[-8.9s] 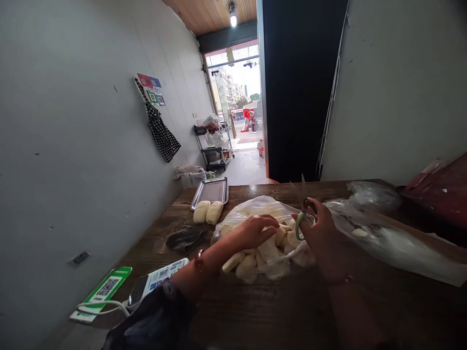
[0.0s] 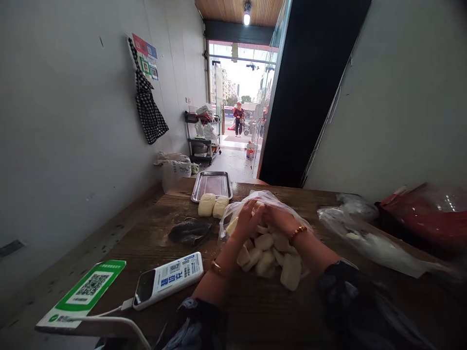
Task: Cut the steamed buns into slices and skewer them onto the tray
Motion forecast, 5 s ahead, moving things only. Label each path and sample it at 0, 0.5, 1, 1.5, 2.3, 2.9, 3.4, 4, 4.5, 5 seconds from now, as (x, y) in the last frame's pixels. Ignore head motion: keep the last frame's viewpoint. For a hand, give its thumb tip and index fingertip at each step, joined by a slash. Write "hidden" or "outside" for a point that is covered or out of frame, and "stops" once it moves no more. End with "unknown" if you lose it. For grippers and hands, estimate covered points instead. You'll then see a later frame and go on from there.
clear plastic bag of bun slices: (266, 241) (267, 235) (266, 238) (265, 238) (264, 240) (264, 240) (264, 240) (264, 240) (277, 239) (279, 233)
whole white steamed bun: hidden hidden (264, 203) (265, 201) (241, 200) (201, 196) (203, 200) (202, 206) (208, 211) (208, 211)
whole white steamed bun: hidden hidden (275, 198) (275, 197) (252, 201) (218, 196) (218, 204) (216, 206) (221, 206) (221, 206)
left hand: (262, 206)/(264, 205) (256, 187)/(260, 186) (249, 195)/(250, 197) (278, 234)/(278, 220) (242, 206)/(254, 200) (208, 198)/(203, 192) (207, 201)/(201, 199) (209, 208)/(202, 200) (243, 211)/(243, 202) (291, 233)/(291, 224)

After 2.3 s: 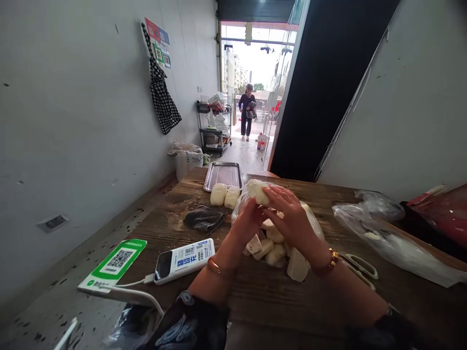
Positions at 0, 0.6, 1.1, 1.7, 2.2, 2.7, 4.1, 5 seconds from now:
clear plastic bag of bun slices: (277, 236) (277, 236) (277, 236) (277, 236) (289, 232) (292, 227) (303, 246) (299, 236)
whole white steamed bun: (255, 191) (214, 185) (215, 189) (212, 195) (215, 199) stops
whole white steamed bun: (266, 193) (230, 186) (229, 194) stops
left hand: (255, 197)/(266, 192) (220, 188)/(215, 182) (219, 191)/(213, 188) (220, 198)/(213, 189) (254, 202)/(255, 193) (304, 227)/(304, 218) (249, 218)/(245, 197) (239, 204)/(237, 217)
right hand: (268, 206)/(263, 187) (274, 210)/(275, 186) (300, 216)/(302, 196) (311, 222)/(319, 202) (337, 220)/(335, 225) (358, 214)/(351, 218) (364, 252)/(367, 227) (317, 263)/(309, 264)

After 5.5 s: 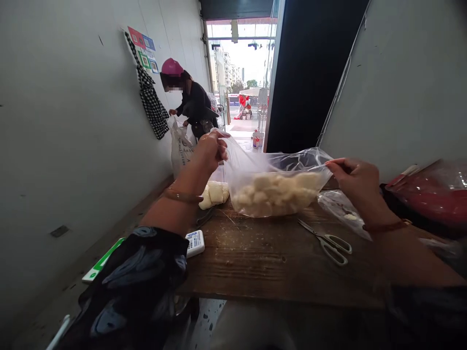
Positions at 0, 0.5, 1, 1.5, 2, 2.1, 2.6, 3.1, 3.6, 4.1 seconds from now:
clear plastic bag of bun slices: (274, 188) (270, 208) (274, 217) (266, 209) (270, 215) (273, 213) (273, 207) (276, 213) (282, 212) (283, 207)
left hand: (220, 135)/(228, 138) (225, 179)/(227, 175) (236, 201)/(233, 189) (216, 202)/(211, 185) (229, 205)/(212, 183) (252, 214)/(248, 194) (248, 186)/(244, 177) (254, 195)/(251, 192) (265, 185)/(263, 184) (262, 217)/(265, 201)
right hand: (327, 164)/(324, 170) (327, 251)/(323, 260) (312, 230)/(300, 216) (296, 195)/(297, 175) (306, 213)/(300, 192) (299, 211)/(292, 192) (285, 183)/(283, 173) (299, 183)/(289, 200) (302, 181)/(296, 186) (283, 234)/(279, 211)

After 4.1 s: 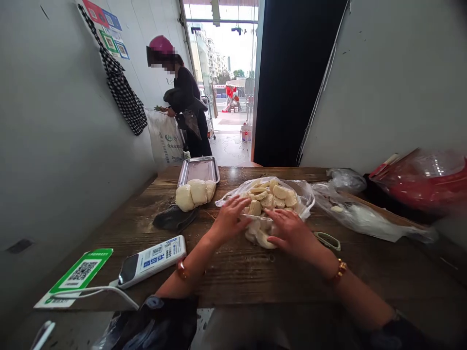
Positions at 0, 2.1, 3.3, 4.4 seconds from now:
whole white steamed bun: (185, 197) (185, 197) (188, 198) (236, 208)
whole white steamed bun: (198, 193) (198, 193) (203, 194) (257, 204)
left hand: (248, 218)/(250, 201) (234, 214)/(222, 203) (200, 197)/(184, 193) (239, 209)/(235, 196)
right hand: (269, 235)/(264, 210) (308, 236)/(310, 221) (317, 244)/(321, 237) (257, 207)/(263, 190)

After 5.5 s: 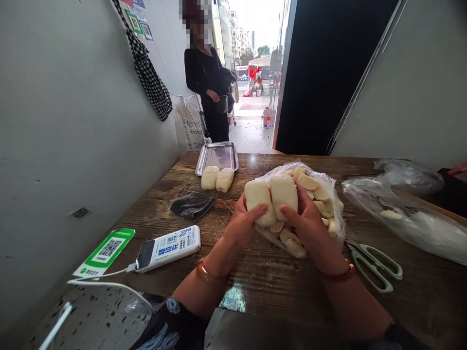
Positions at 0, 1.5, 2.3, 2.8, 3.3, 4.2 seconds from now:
right hand: (277, 206)/(288, 177) (277, 204)/(278, 187) (285, 199)/(287, 179) (280, 198)/(296, 181) (282, 201)/(296, 178) (289, 201)/(278, 187)

